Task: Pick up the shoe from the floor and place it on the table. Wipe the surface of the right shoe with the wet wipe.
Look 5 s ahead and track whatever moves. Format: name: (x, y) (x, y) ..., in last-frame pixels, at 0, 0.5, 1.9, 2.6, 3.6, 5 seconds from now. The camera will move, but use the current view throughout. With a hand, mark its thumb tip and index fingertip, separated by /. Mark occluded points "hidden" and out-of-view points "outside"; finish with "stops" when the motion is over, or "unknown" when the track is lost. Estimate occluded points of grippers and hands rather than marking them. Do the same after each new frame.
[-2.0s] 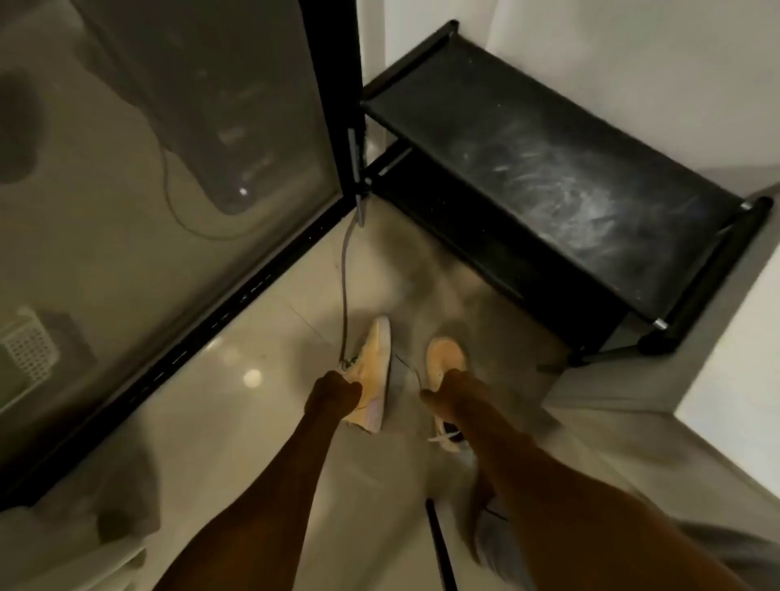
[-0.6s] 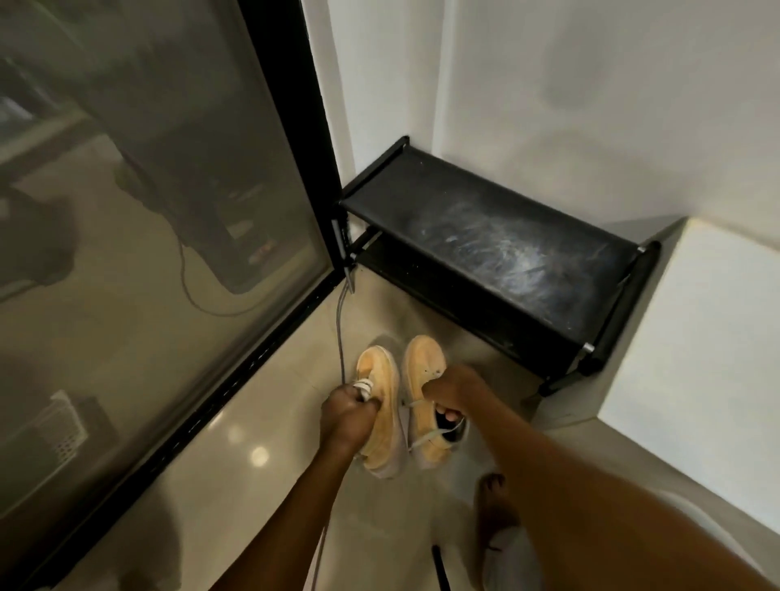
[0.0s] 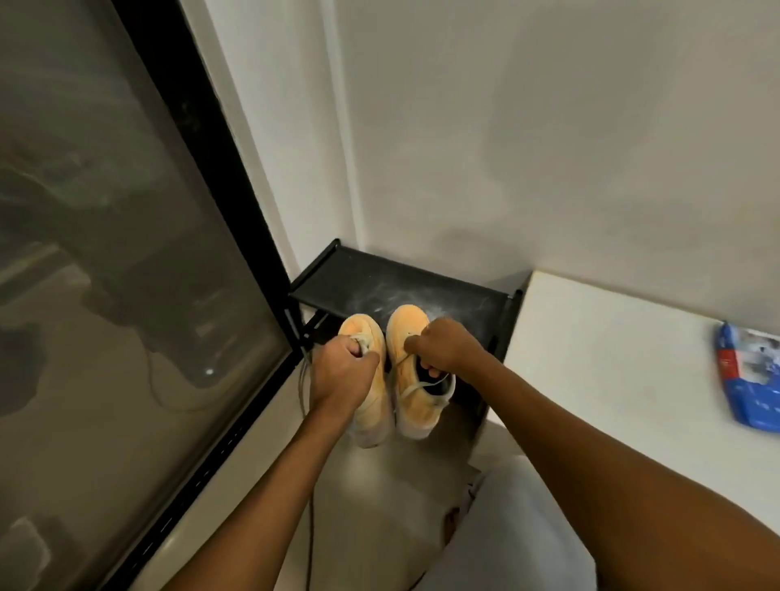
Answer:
tan lace-up shoe: (366, 379) (542, 345) (589, 369) stops
tan lace-up shoe: (416, 369) (612, 356) (669, 398) (677, 395) (677, 395) (657, 395)
left hand: (374, 356)/(358, 368) (568, 321)/(558, 329) (637, 361)/(620, 367) (685, 394)/(693, 398) (706, 414)/(704, 405) (672, 368)/(681, 380)
right hand: (410, 340)/(420, 362) (610, 329)/(627, 348) (657, 363)/(673, 384) outside (772, 364)/(766, 377) outside

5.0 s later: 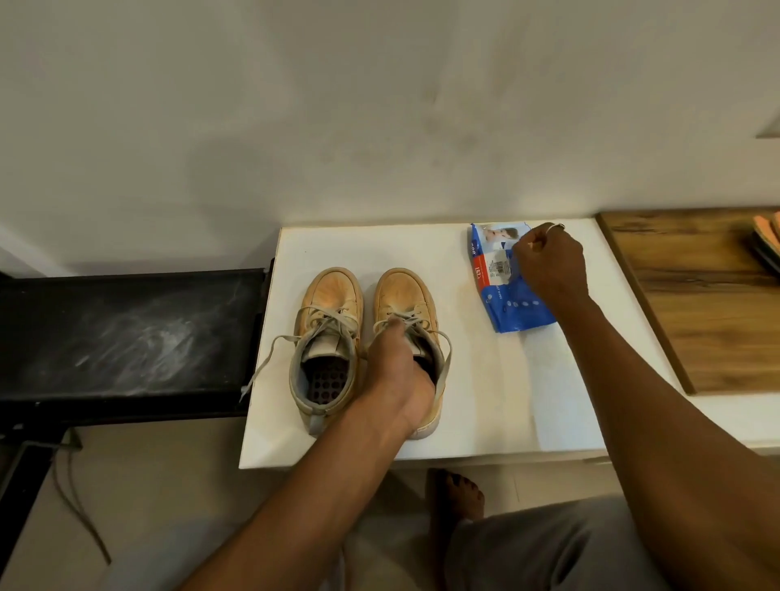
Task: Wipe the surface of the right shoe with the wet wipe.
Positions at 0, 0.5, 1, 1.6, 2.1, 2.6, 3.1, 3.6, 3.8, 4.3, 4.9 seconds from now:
small orange-stained wet wipe: hidden (407, 289) (401, 292) (391, 292) (382, 291) (388, 283) (387, 275) (385, 293) (388, 275) (385, 285) (385, 297)
left hand: (406, 316)/(424, 321) (420, 326)/(431, 319) (407, 318)/(430, 322) (397, 313)/(425, 320) stops
right hand: (522, 239)/(526, 244) (412, 290)/(410, 282) (400, 287)/(398, 281) (399, 282)/(395, 274) (387, 291)/(382, 285) (392, 280)/(390, 277) (394, 270)/(394, 270) (387, 284)/(389, 282) (394, 267)/(395, 268) (391, 277)/(393, 279) (392, 299)/(384, 288)

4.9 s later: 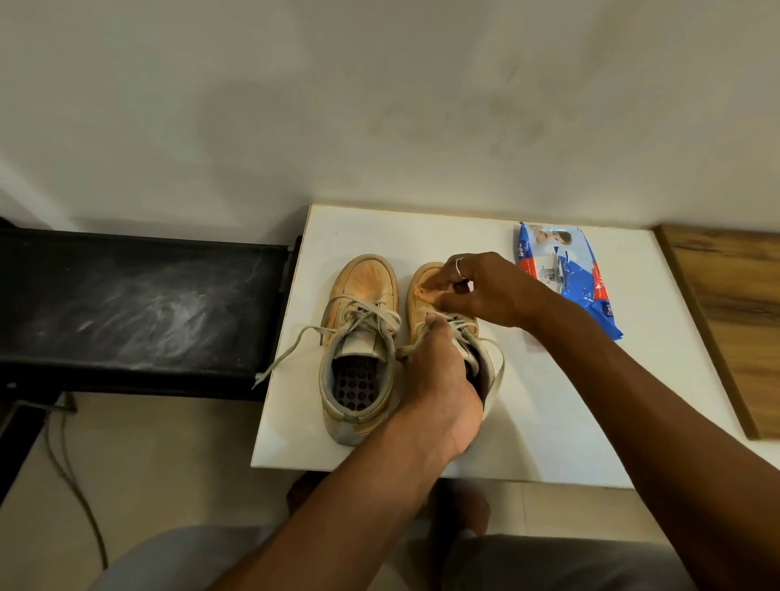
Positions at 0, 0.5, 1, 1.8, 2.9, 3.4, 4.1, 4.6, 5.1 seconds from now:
small orange-stained wet wipe: (425, 294) (421, 292) (440, 275) (442, 272) (450, 279) (441, 295) (440, 299) (441, 273) (424, 289)
left hand: (439, 310)/(470, 325) (443, 310)/(471, 324) (441, 309)/(471, 325) (424, 295)/(469, 309) (406, 295)/(450, 306) stops
right hand: (434, 297)/(424, 284) (428, 287)/(422, 278) (446, 272)/(444, 266) (450, 271)/(450, 269) (457, 276)/(455, 268) (449, 293)/(448, 289) (450, 297)/(451, 296) (450, 274)/(452, 280) (430, 285)/(427, 282)

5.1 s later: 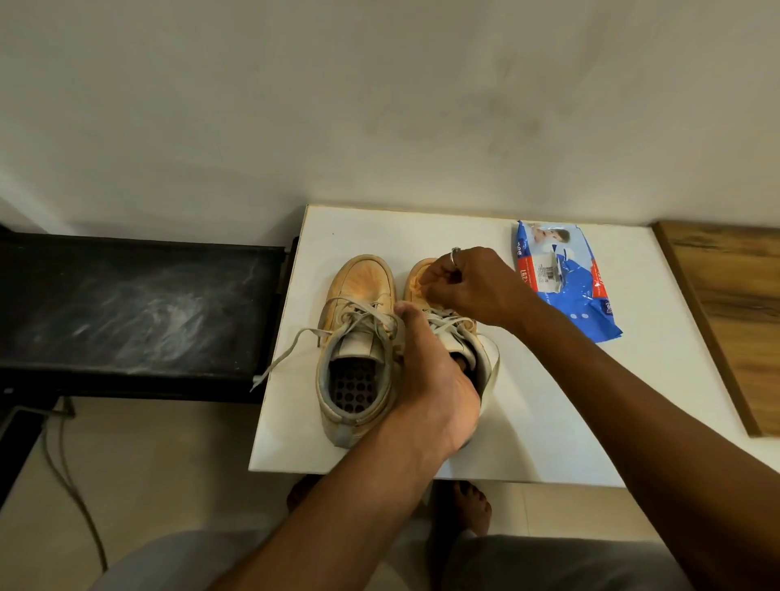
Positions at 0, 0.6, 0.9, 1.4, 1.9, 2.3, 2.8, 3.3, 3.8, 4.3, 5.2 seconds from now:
tan lace-up shoe: (447, 345) (447, 344) (446, 344) (447, 344) (444, 344) (461, 336) (453, 336) (451, 336) (456, 338) stops
small orange-stained wet wipe: (422, 289) (430, 266) (428, 278) (429, 260) (462, 269) (481, 271) (472, 302) (470, 307) (461, 306) (455, 323) (447, 322)
left hand: (404, 292)/(446, 302) (402, 291)/(449, 299) (403, 291)/(452, 299) (402, 292)/(449, 303) (470, 326)/(469, 321) (479, 337)/(470, 324) (453, 329)/(458, 318) (463, 330)/(461, 315) (465, 338)/(458, 312) (454, 348)/(470, 322) (440, 356)/(454, 331)
right hand: (427, 285)/(425, 282) (443, 265)/(442, 272) (437, 277)/(439, 282) (445, 256)/(443, 263) (475, 267)/(470, 267) (494, 269)/(487, 262) (480, 300)/(473, 295) (475, 311)/(470, 295) (465, 304)/(463, 297) (462, 322)/(459, 322) (459, 322)/(456, 319)

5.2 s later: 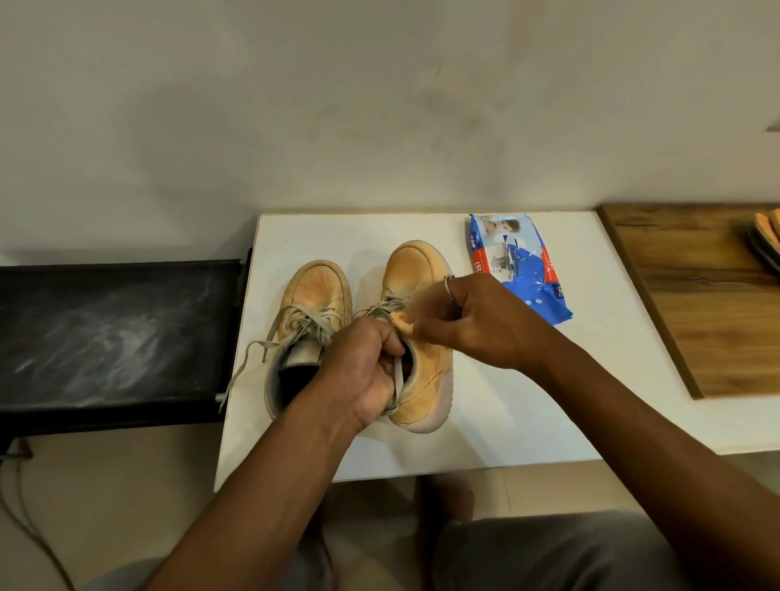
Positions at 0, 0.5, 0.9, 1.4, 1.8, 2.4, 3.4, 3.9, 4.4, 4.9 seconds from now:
small orange-stained wet wipe: (401, 322) (417, 322) (412, 324) (424, 306) (435, 289) (427, 295) (417, 324) (424, 332) (423, 351) (408, 336)
left hand: (399, 356)/(410, 330) (403, 356)/(401, 327) (399, 355)/(404, 325) (402, 356)/(407, 328) (424, 332)/(426, 322) (413, 335)/(415, 325) (412, 338)/(415, 326) (410, 333)/(417, 323) (400, 323)/(416, 321) (393, 319)/(417, 318)
right hand: (413, 321)/(410, 318) (425, 322)/(423, 320) (420, 321)/(421, 322) (425, 301)/(438, 309) (440, 290)/(444, 287) (433, 291)/(439, 294) (426, 323)/(420, 321) (431, 332)/(433, 329) (429, 349)/(430, 349) (417, 336)/(411, 330)

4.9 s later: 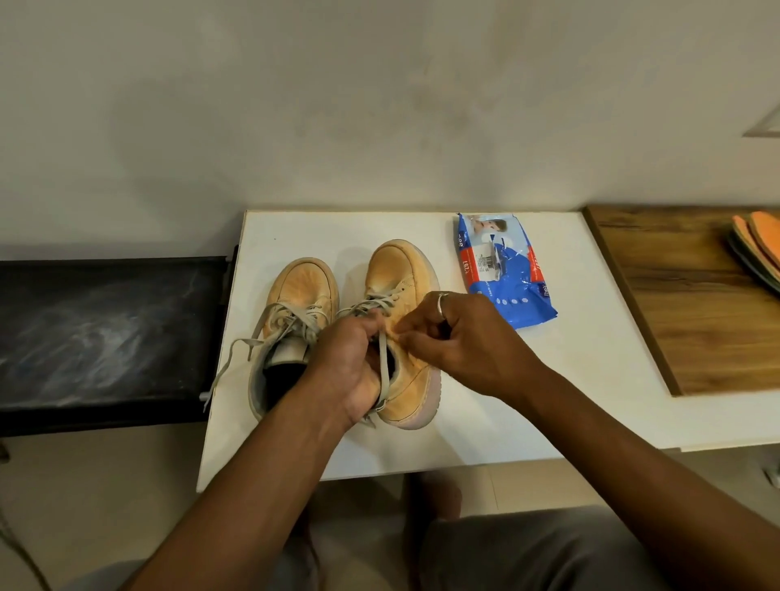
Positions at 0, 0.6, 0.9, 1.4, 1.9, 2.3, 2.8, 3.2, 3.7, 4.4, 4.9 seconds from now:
small orange-stained wet wipe: (392, 333) (396, 345) (405, 344) (417, 334) (400, 272) (406, 329) (398, 268) (406, 334) (397, 276) (395, 292) (393, 323)
left hand: (378, 316)/(402, 316) (373, 317)/(397, 315) (378, 319)/(398, 317) (415, 319)/(408, 315) (406, 331)/(397, 305) (400, 331)/(391, 303) (401, 327)/(397, 302) (393, 325)/(390, 304) (396, 325)/(394, 301) (387, 309)/(395, 297) (375, 310)/(388, 303)
right hand: (401, 333)/(396, 327) (406, 346)/(402, 343) (414, 343)/(411, 341) (423, 337)/(424, 337) (409, 267)/(407, 271) (407, 329)/(412, 326) (401, 262)/(410, 265) (408, 335)/(419, 337) (401, 266)/(409, 271) (399, 285)/(410, 293) (396, 315)/(406, 319)

